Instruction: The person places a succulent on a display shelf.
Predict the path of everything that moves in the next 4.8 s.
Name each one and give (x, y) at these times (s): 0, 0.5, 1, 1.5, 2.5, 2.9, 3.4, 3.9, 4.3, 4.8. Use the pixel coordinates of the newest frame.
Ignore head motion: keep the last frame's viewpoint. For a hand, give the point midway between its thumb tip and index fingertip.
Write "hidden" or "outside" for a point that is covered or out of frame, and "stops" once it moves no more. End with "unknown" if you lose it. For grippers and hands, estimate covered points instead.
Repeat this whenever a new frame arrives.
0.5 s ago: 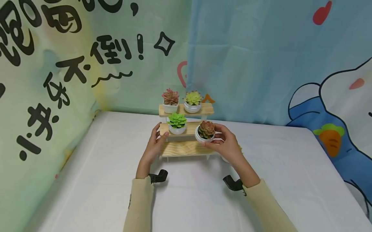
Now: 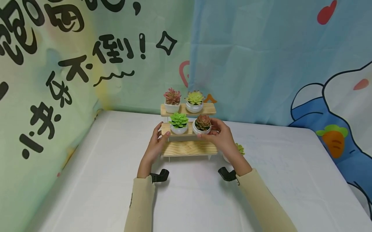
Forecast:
olive-green succulent in round white pot: (238, 151) (238, 151) (238, 151) (238, 151) (238, 151) (236, 153) (236, 153) (237, 153) (241, 148) (228, 144)
right hand: (214, 125) (212, 123) (213, 123) (224, 124) (248, 139) (245, 147) (243, 149) (244, 149) (247, 144) (235, 141)

